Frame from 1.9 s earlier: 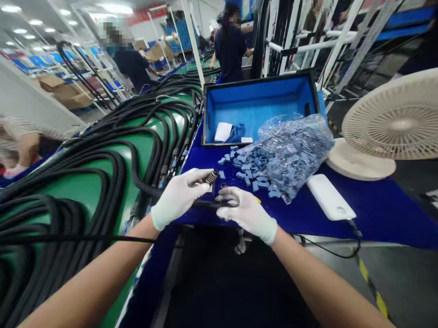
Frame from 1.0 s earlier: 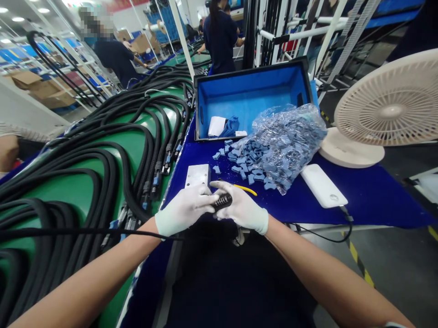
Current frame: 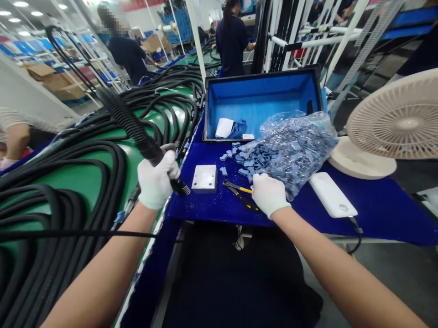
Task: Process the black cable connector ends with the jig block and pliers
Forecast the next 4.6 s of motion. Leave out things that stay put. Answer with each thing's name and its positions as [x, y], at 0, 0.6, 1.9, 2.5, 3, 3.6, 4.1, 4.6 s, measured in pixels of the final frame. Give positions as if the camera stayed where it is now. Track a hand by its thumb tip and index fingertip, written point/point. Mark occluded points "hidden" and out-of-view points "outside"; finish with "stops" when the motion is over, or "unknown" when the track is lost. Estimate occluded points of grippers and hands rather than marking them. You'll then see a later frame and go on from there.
yellow-handled pliers: [240, 192] [240, 192] [240, 192] [240, 192] [240, 192] [235, 189] [207, 193] [207, 196]
black corrugated cable with connector: [159, 144] [157, 105] [104, 182] [115, 192] hidden hidden hidden hidden
black corrugated cable with connector: hidden hidden hidden [69, 258] [114, 183] [137, 201] [133, 189] [133, 189]
small blue plastic clip: hidden [224, 177] [103, 228] [107, 261] hidden hidden hidden hidden
right hand: [255, 184]/[257, 184] [224, 182]/[220, 178] [197, 178]/[197, 178] [192, 185]/[191, 184] [175, 229]/[163, 218] [240, 201]/[245, 198] [222, 213]/[203, 209] [218, 213]/[211, 213]

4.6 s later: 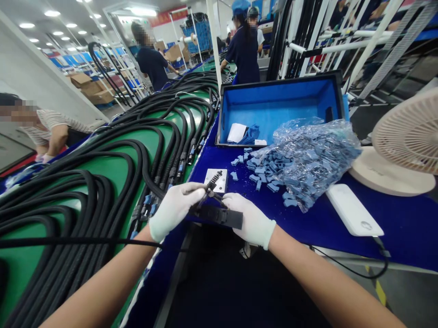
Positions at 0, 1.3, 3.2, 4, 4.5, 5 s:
yellow-handled pliers: [219, 200] [249, 205] stops
black corrugated cable with connector: [153, 187] [165, 179] hidden [137, 126] [125, 199] [125, 199]
small blue plastic clip: hidden hidden [224, 176] [161, 184] [104, 265] [104, 265]
left hand: [207, 189]/[211, 184] [225, 200]/[229, 188] unknown
right hand: [229, 217]/[223, 216] [232, 209]/[233, 187] [225, 182]/[222, 181] [204, 178]/[209, 179] [208, 182]/[207, 182] [184, 213]/[179, 206]

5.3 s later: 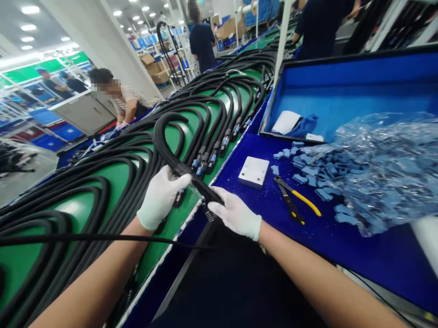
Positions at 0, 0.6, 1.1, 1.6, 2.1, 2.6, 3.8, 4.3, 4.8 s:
yellow-handled pliers: [292, 196] [288, 186] [265, 184] [266, 191] [272, 188] hidden hidden [293, 197] [293, 197]
black corrugated cable with connector: [166, 153] [193, 173] [202, 160] [205, 160] [216, 160] [216, 158] [221, 164] [219, 89] [241, 91]
left hand: [191, 179]/[185, 172] [241, 191]/[243, 186] [252, 173]/[252, 168] [251, 175]/[251, 170] [273, 168]/[276, 159] [277, 166]/[277, 159] [270, 192]/[265, 189] [246, 132]/[244, 128] [258, 139]/[254, 134]
right hand: [210, 206]/[205, 195] [292, 203]/[297, 203] [273, 206]/[259, 192] [262, 205]/[258, 197] [276, 204]/[271, 198] unknown

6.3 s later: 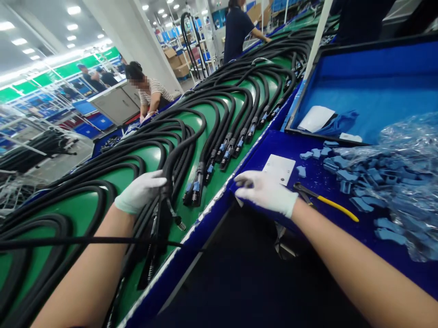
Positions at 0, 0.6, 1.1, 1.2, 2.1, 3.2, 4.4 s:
yellow-handled pliers: [319, 200] [319, 200] [312, 195] [308, 196] [305, 190] [373, 208] [373, 208]
black corrugated cable with connector: [169, 164] [219, 166] [228, 154] [230, 152] [239, 152] [247, 160] [260, 75]
left hand: [169, 180]/[174, 178] [251, 200]/[261, 199] [279, 175]/[280, 166] [282, 174]/[283, 166] [312, 168]/[313, 160] [321, 204]/[332, 205] [292, 126]/[286, 123]
right hand: [238, 192]/[233, 181] [279, 222]/[274, 213] [321, 209]/[318, 210] [317, 213]/[304, 205] [308, 204]/[305, 200] [324, 219]/[330, 180] [305, 165]/[311, 164]

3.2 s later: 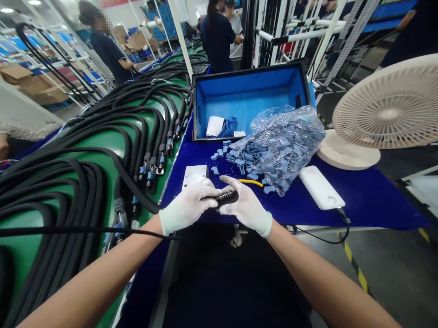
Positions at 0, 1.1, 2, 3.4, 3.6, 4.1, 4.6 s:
yellow-handled pliers: [249, 182] [249, 182] [249, 182] [249, 182] [249, 182] [225, 185] [196, 193]
black corrugated cable with connector: [139, 195] [113, 115] [153, 116] hidden hidden hidden hidden
black corrugated cable with connector: hidden hidden hidden [54, 202] [95, 218] [114, 201] [115, 189]
left hand: [218, 199]/[225, 196] [172, 149]/[169, 147] [179, 151]/[180, 151] [87, 221]/[73, 208] [162, 234]/[171, 225] [181, 192]/[182, 185] [181, 187]/[184, 180]
right hand: [222, 210]/[220, 178] [212, 169]/[217, 166] [177, 175]/[186, 177] [159, 253]/[142, 236] [191, 237]/[185, 237] [232, 194]/[234, 194] [200, 208]/[190, 211]

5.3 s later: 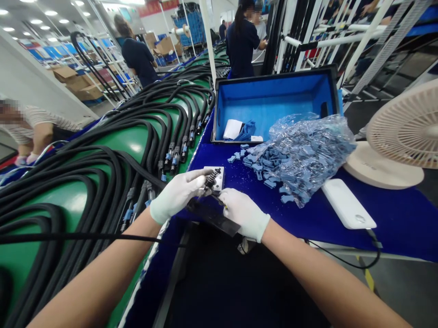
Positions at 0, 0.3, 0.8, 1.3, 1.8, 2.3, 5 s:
yellow-handled pliers: [219, 200] [222, 194] [238, 191] [238, 191] [238, 191] [238, 191] [226, 200]
black corrugated cable with connector: [147, 177] [154, 175] [153, 175] [157, 194] [162, 179] [144, 123] hidden
left hand: [208, 179]/[213, 173] [214, 175]/[218, 169] [217, 177]/[219, 167] [227, 208]/[239, 204] [222, 204]/[218, 198] [187, 149]/[186, 149] [176, 224]/[184, 215]
right hand: [227, 206]/[221, 207] [223, 202]/[222, 199] [230, 209]/[231, 188] [233, 219]/[228, 183] [234, 206]/[230, 189] [232, 161]/[230, 161] [225, 217]/[229, 215]

